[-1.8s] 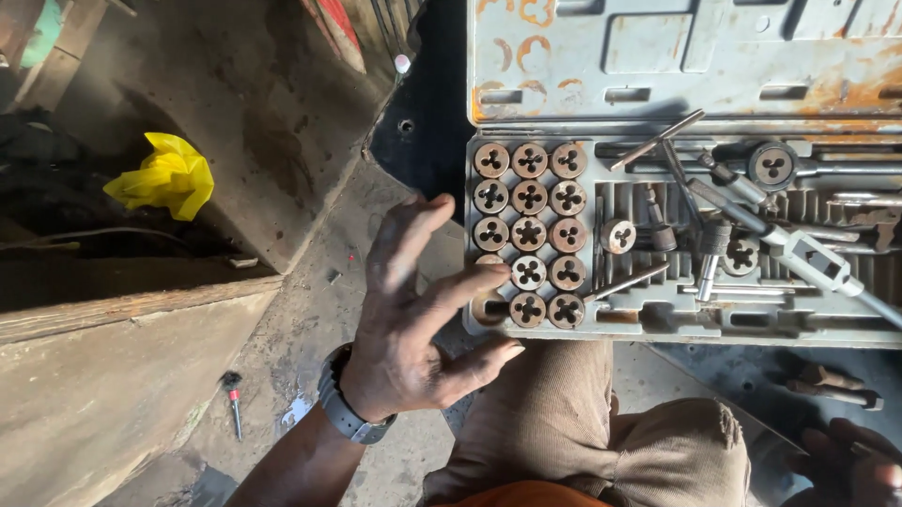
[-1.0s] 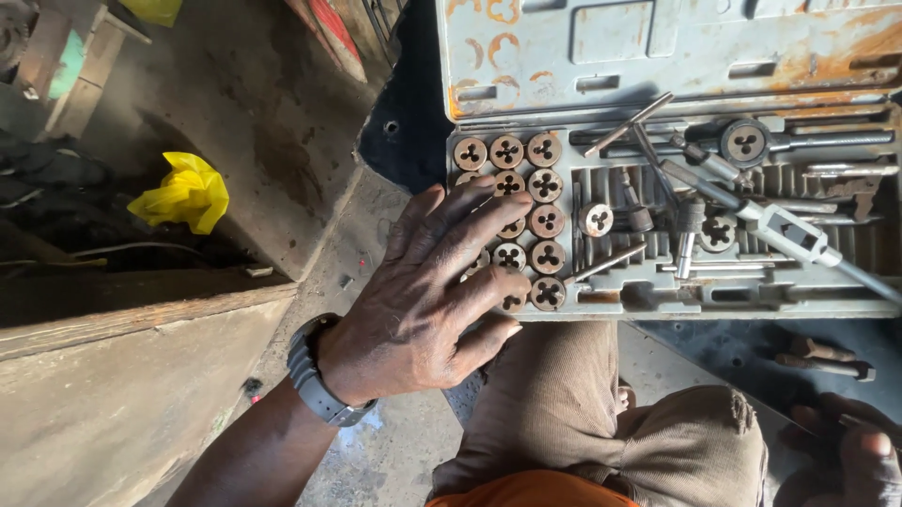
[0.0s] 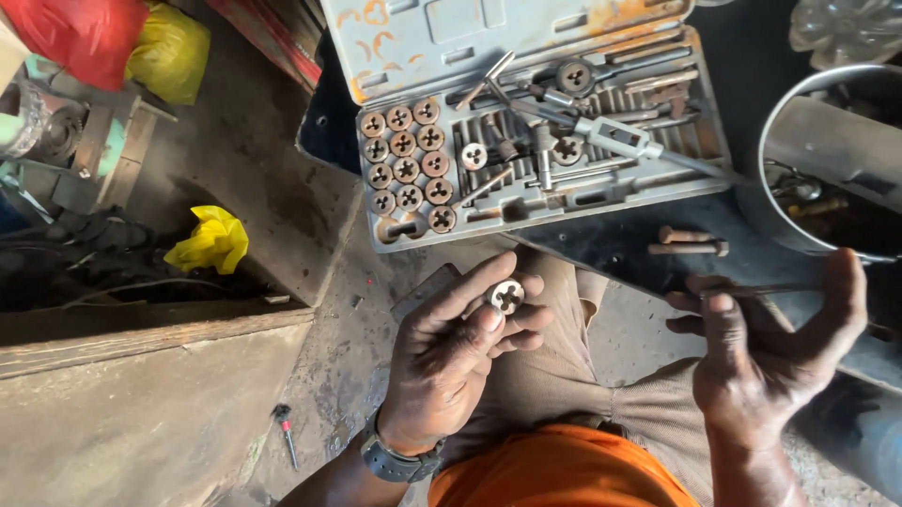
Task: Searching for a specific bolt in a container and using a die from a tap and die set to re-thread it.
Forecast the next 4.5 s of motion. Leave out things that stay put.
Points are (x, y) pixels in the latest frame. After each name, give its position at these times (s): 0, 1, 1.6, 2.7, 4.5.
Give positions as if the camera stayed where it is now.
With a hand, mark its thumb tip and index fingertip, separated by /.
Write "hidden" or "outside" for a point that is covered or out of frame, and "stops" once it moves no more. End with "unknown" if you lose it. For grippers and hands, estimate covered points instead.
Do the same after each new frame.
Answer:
round steel threading die: (506, 296) (538, 320) (529, 307) hidden (413, 233)
left hand: (491, 319)/(507, 261) (527, 345)/(544, 288) (554, 317)/(538, 279) (526, 302)/(533, 282) (414, 241)/(405, 212)
right hand: (723, 297)/(842, 261) (711, 304)/(822, 264) (709, 307)/(818, 267) (709, 311)/(801, 277) unknown

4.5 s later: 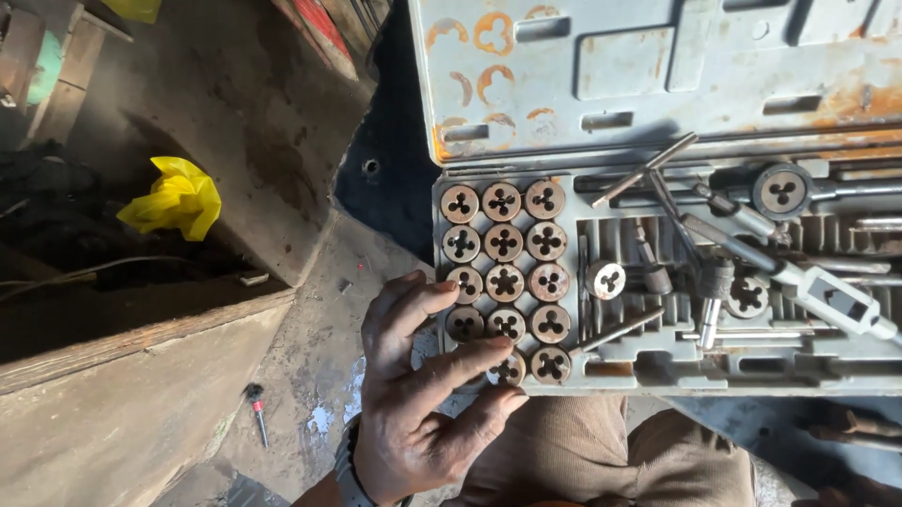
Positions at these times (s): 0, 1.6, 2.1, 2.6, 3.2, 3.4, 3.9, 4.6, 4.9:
round silvery threading die: (461, 244) (461, 244) (475, 240) (490, 375) outside outside outside outside outside
left hand: (514, 393)/(502, 343) (447, 257)/(457, 219) (469, 271)/(467, 247) (483, 405)/(492, 340) outside outside outside outside outside

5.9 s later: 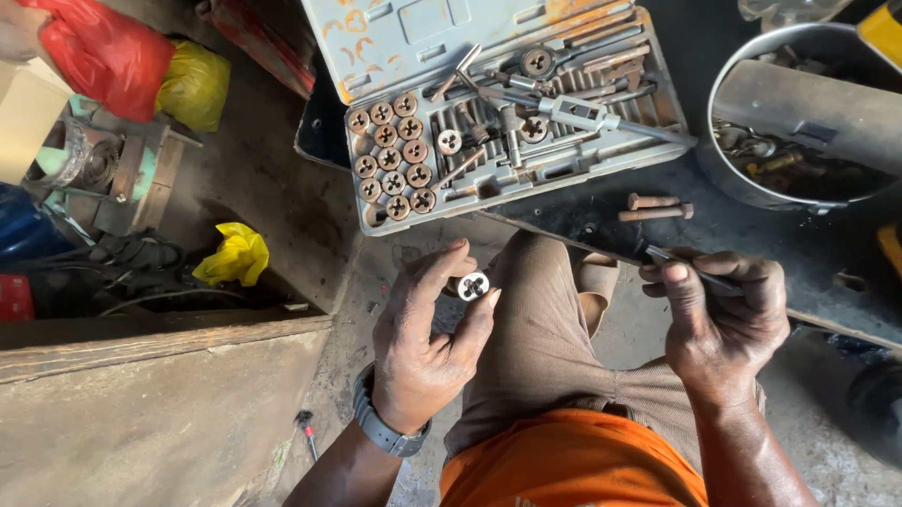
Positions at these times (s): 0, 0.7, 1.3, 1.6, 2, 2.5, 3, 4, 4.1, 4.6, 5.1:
round silvery threading die: (472, 286) (462, 277) (467, 287) (472, 288) (491, 304) (514, 320) (522, 324) (518, 331) stops
slim steel threading tap: (691, 268) (690, 269) (688, 268) (682, 279) (621, 305) (588, 336) (576, 336) (573, 345) (572, 347) (565, 349) (564, 346)
left hand: (489, 292)/(461, 247) (480, 286)/(453, 238) (474, 287)/(466, 264) (483, 290)/(474, 262) (517, 326)/(495, 285) (532, 352)/(517, 307) (541, 354)/(527, 307) (537, 359)/(523, 315) stops
right hand: (674, 268)/(707, 274) (680, 268)/(705, 269) (675, 270)/(701, 270) (670, 280)/(683, 279) (612, 319)/(614, 300) (585, 353)/(589, 332) (571, 349)/(577, 330) (564, 357)/(567, 339) (564, 362)/(564, 339) (561, 367)/(564, 346) (569, 364)/(569, 345)

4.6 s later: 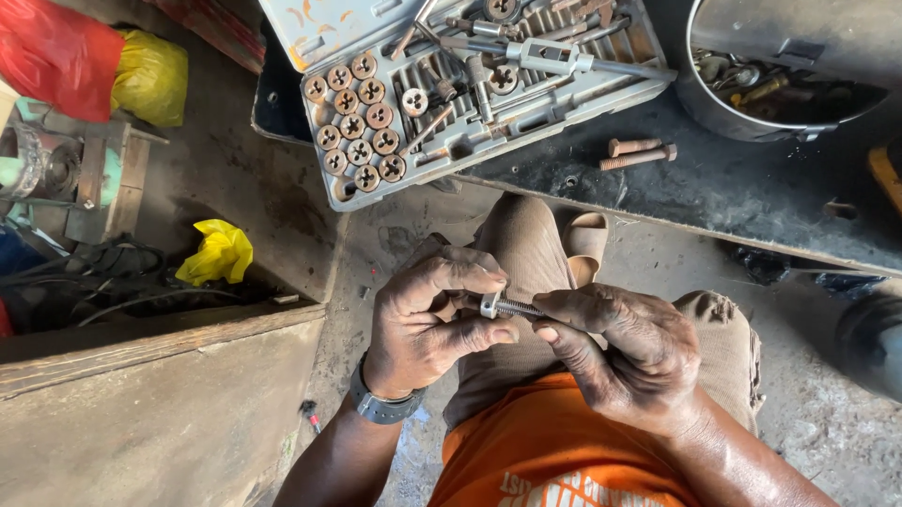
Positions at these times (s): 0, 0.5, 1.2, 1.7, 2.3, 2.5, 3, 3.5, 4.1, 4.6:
round silvery threading die: (490, 303) (492, 300) (493, 298) (527, 302) (428, 274) hidden hidden hidden hidden hidden
slim steel threading tap: (543, 314) (542, 311) (541, 309) (533, 296) (525, 283) (517, 308) (540, 289) (549, 301) stops
left hand: (510, 335)/(492, 287) (513, 331)/(497, 284) (512, 330)/(497, 283) (542, 308)/(551, 262) (446, 281)/(457, 266) (489, 304)/(489, 335) (516, 336)/(530, 360) (524, 344)/(542, 369) stops
right hand: (540, 333)/(542, 311) (548, 328)/(547, 309) (544, 323)/(546, 304) (545, 308)/(528, 284) (529, 293)/(520, 284) (534, 317)/(517, 293) (541, 321)/(522, 282) (558, 333)/(528, 297) stops

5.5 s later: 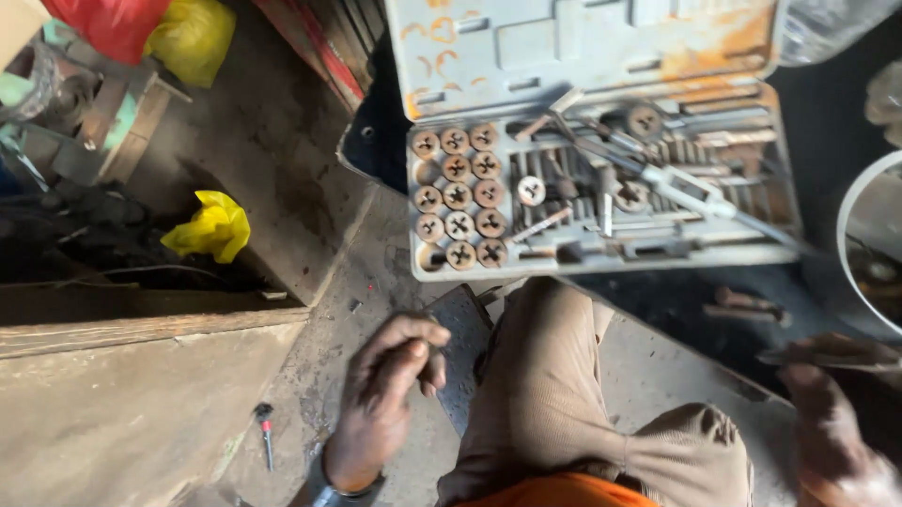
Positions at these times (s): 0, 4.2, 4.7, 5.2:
left hand: (421, 344)/(445, 342) (451, 202)/(471, 167) (447, 188)/(464, 164) (442, 212)/(453, 180)

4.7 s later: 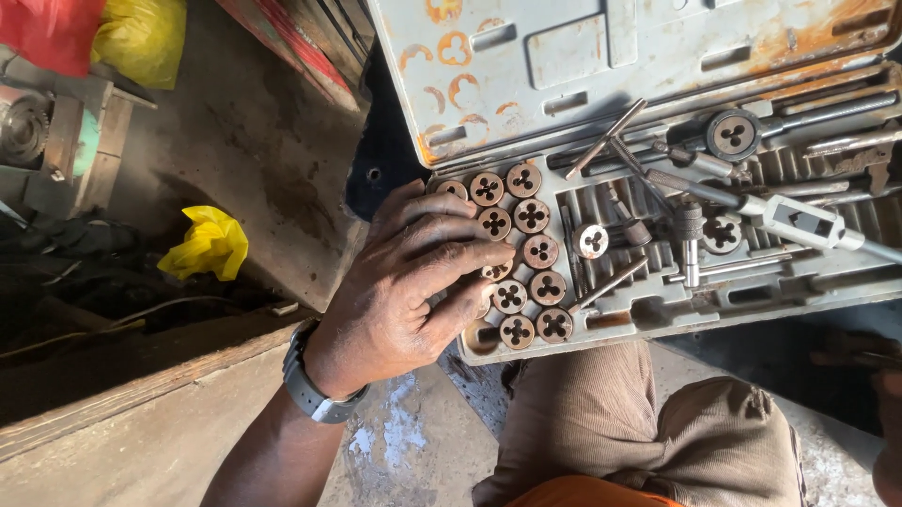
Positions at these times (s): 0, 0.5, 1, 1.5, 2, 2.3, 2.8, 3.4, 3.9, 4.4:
round rusty threading die: (496, 268) (500, 315) (648, 428) (753, 489) outside outside outside outside outside outside
slim steel threading tap: hidden hidden (892, 376) outside outside outside outside stops
left hand: (492, 279)/(511, 246) (496, 326)/(507, 286) (643, 464)/(648, 413) outside/(774, 479) outside/(837, 500) outside/(813, 494) outside outside outside outside

